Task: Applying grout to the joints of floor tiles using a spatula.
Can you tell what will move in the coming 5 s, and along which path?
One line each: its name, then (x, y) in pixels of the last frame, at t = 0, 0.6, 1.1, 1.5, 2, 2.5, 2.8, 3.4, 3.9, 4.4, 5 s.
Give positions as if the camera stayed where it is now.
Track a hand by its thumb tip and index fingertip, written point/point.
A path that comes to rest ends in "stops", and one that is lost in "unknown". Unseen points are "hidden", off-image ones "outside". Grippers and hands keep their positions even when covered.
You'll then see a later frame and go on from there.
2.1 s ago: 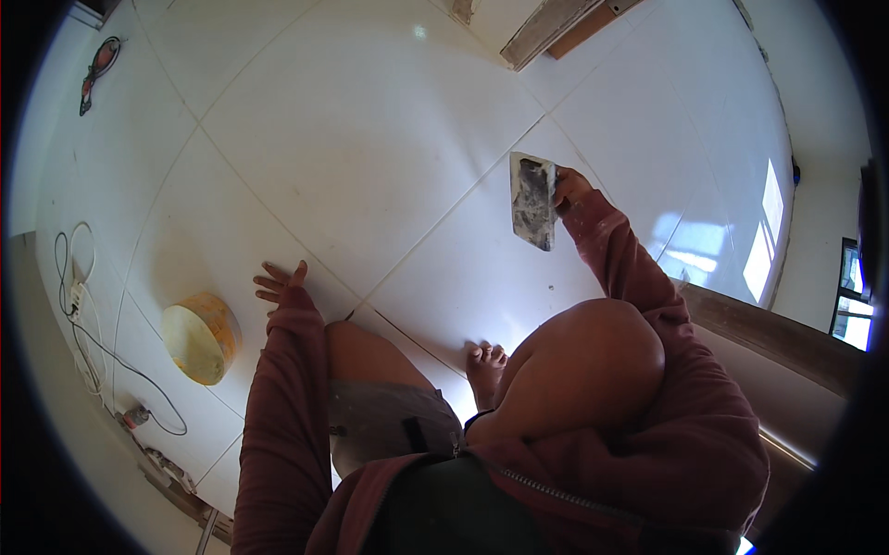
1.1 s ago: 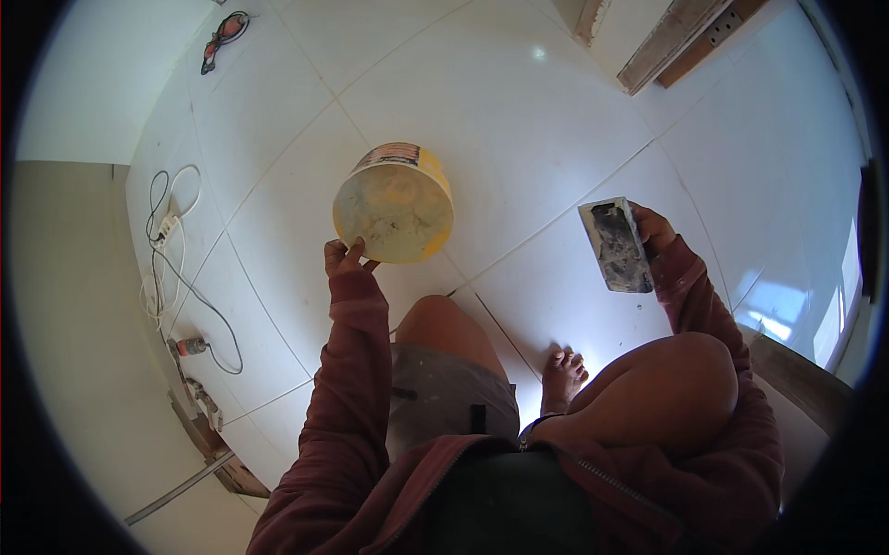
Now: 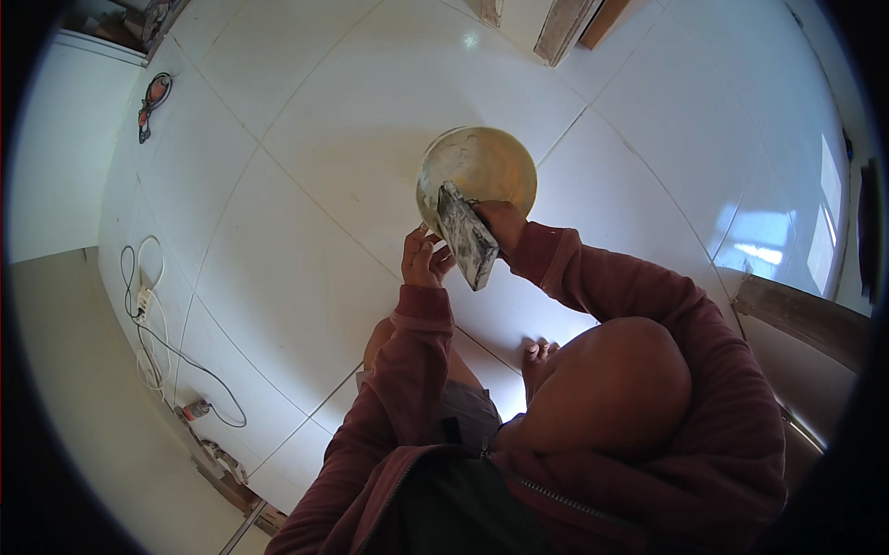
rectangular grout trowel: (467, 236) (455, 193) (469, 189) (623, 149) (594, 134) (605, 138) (605, 123) (569, 157) (598, 137) (524, 216) (511, 302)
yellow plastic tub: (478, 182) (481, 171) (479, 164) (463, 152) stops
left hand: (427, 238)/(423, 223) (469, 236)/(434, 213) (465, 231)/(430, 209) (411, 215)/(376, 202) (438, 223)/(396, 205) (441, 225)/(398, 207) unknown
right hand: (473, 230)/(469, 223) (460, 173)/(445, 186) (471, 202)/(466, 184) (627, 150)/(610, 133) (607, 134)/(592, 126) (613, 127)/(600, 124) (619, 123)/(605, 118) (589, 148)/(575, 143) (606, 133)/(593, 128) (538, 211)/(530, 205) (518, 297)/(484, 289)

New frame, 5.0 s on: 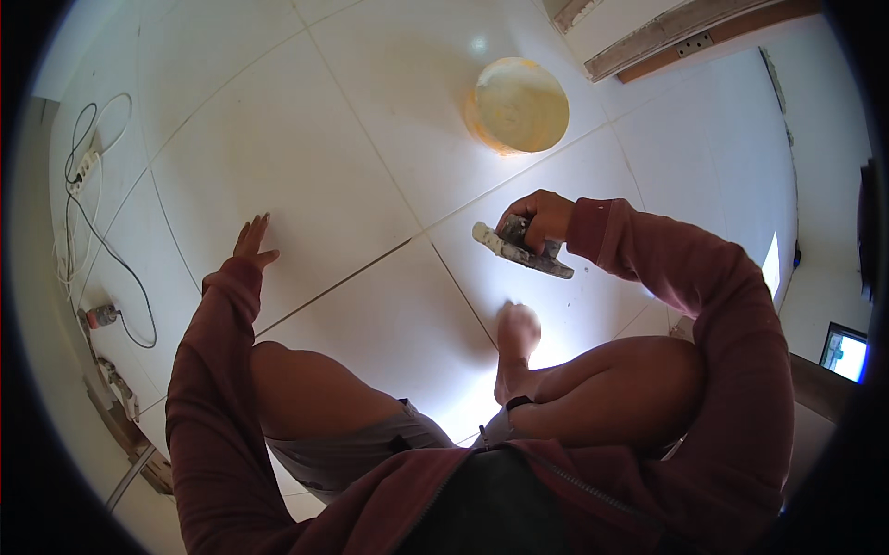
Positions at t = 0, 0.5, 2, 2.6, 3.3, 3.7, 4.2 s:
rectangular grout trowel: (522, 250) (415, 277) (393, 302) (356, 320) (419, 264) (330, 336) (356, 333)
left hand: (271, 257)/(260, 216) (288, 264)/(255, 248) unknown
right hand: (533, 245)/(497, 233) (432, 269)/(417, 260) (409, 291)/(396, 279) (367, 315)/(360, 302) (420, 263)/(417, 243) (341, 337)/(336, 325) (370, 323)/(361, 310)

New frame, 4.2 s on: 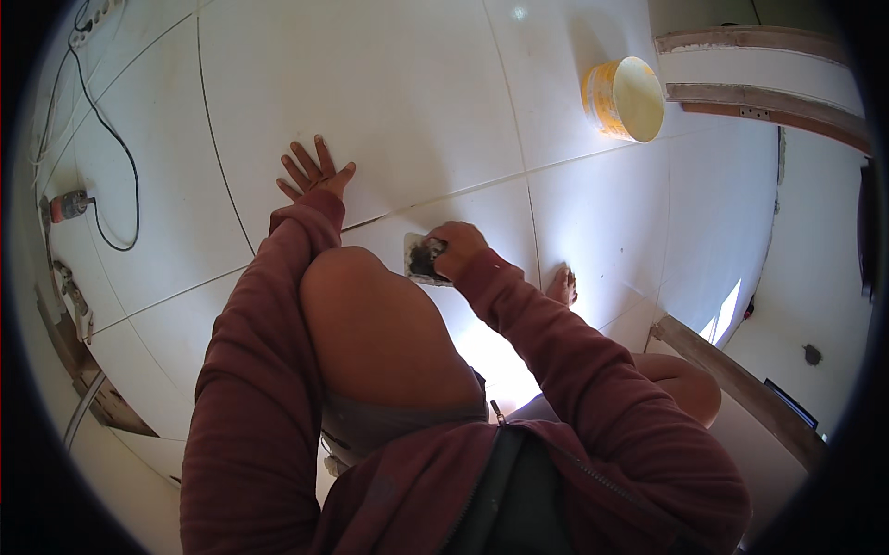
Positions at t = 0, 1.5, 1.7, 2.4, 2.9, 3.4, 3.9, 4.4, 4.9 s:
rectangular grout trowel: (425, 258) (531, 210) (611, 149) (480, 162) (467, 107) (473, 25) (419, 32) (411, 116) (514, 140)
yellow plastic tub: (622, 100) (622, 100) (622, 100) (538, 86) (422, 76) (385, 3) (392, 11) (381, 85) (380, 84)
left hand: (353, 162)/(322, 137) (344, 173)/(320, 147) (351, 169)/(320, 140) (365, 175)/(323, 139) (378, 179)/(324, 136) unknown
right hand: (446, 250)/(437, 234) (538, 215)/(534, 191) (620, 148)/(627, 128) (498, 176)/(498, 147) (468, 114)/(454, 83) (481, 11)/(475, 3) (415, 12)/(423, 9) (403, 95)/(403, 91) (529, 128)/(507, 113)

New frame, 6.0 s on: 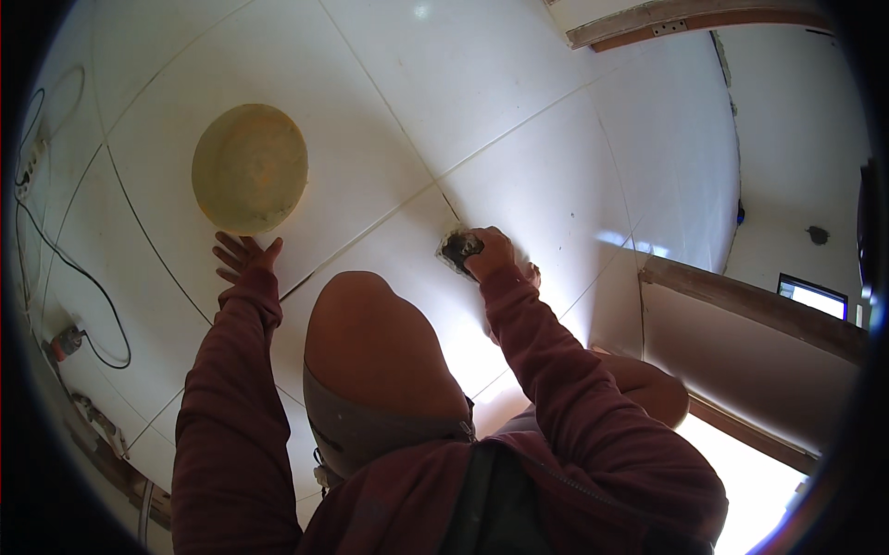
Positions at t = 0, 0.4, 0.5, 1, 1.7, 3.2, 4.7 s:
rectangular grout trowel: (460, 250) (488, 261) (488, 267) (463, 267) (509, 269) (456, 238) (477, 262)
left hand: (279, 246)/(237, 227) (275, 245)/(234, 229) (274, 244)/(233, 228) (257, 242)/(232, 227) (448, 254)/(446, 248) (233, 244)/(189, 256) (221, 301)/(186, 267)
right hand: (475, 253)/(472, 230) (500, 256)/(480, 246) (502, 259)/(481, 248) (485, 230)/(436, 222) (522, 248)/(490, 229) (458, 245)/(464, 225) (492, 264)/(479, 247)

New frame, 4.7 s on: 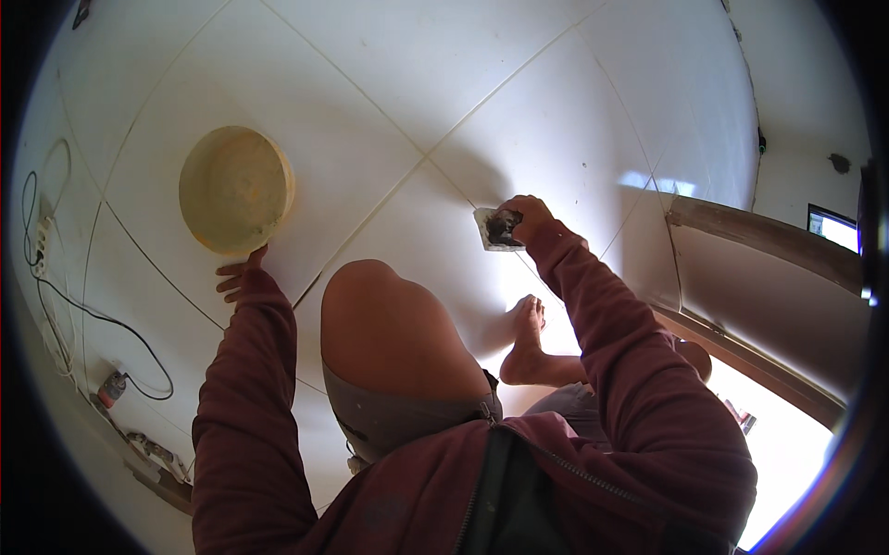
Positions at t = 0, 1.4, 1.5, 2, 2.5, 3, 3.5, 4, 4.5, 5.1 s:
rectangular grout trowel: (499, 228) (490, 218) (510, 244) (470, 245) (478, 199) (501, 263) (491, 262) (467, 196) (504, 258) (493, 273)
left hand: (253, 308)/(213, 284) (255, 311)/(216, 283) (257, 306)/(217, 279) (255, 277)/(220, 267) (254, 257)/(228, 256) (243, 277)/(227, 261) (236, 263)/(234, 237) (235, 264)/(236, 240) (220, 272)/(211, 254) (232, 278)/(227, 262)
right hand: (515, 228)/(498, 211) (504, 213)/(485, 206) (522, 236)/(504, 227) (492, 239)/(481, 224) (496, 197)/(480, 185) (514, 259)/(504, 242) (503, 255)/(492, 239) (483, 191)/(467, 181) (515, 268)/(505, 251) (510, 271)/(505, 253)

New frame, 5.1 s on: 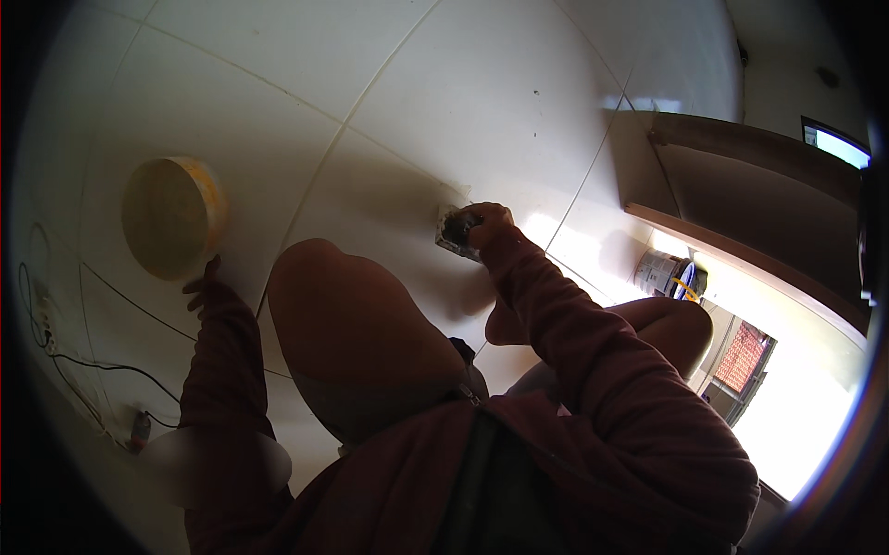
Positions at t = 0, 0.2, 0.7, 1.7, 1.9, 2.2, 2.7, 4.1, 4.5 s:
rectangular grout trowel: (457, 230) (467, 210) (464, 231) (477, 239) (467, 235) (480, 211) (394, 196) (291, 282) (283, 327)
yellow plastic tub: (174, 218) (174, 218) (174, 218) (174, 218) (174, 218) (174, 218) (174, 218) (204, 336) (209, 379)
left hand: (213, 294)/(206, 280) (206, 289)/(195, 271) (221, 299)/(198, 289) (214, 291)/(196, 287) (214, 299)/(198, 296) (209, 281)/(198, 270) (216, 288)/(203, 273) (246, 351)/(205, 315) (261, 384)/(215, 352)
right hand: (476, 225)/(467, 207) (478, 212)/(475, 196) (480, 228)/(473, 209) (492, 233)/(487, 219) (484, 237)/(479, 223) (483, 215)/(484, 199) (415, 186)/(379, 176) (285, 266)/(259, 254) (266, 313)/(262, 320)

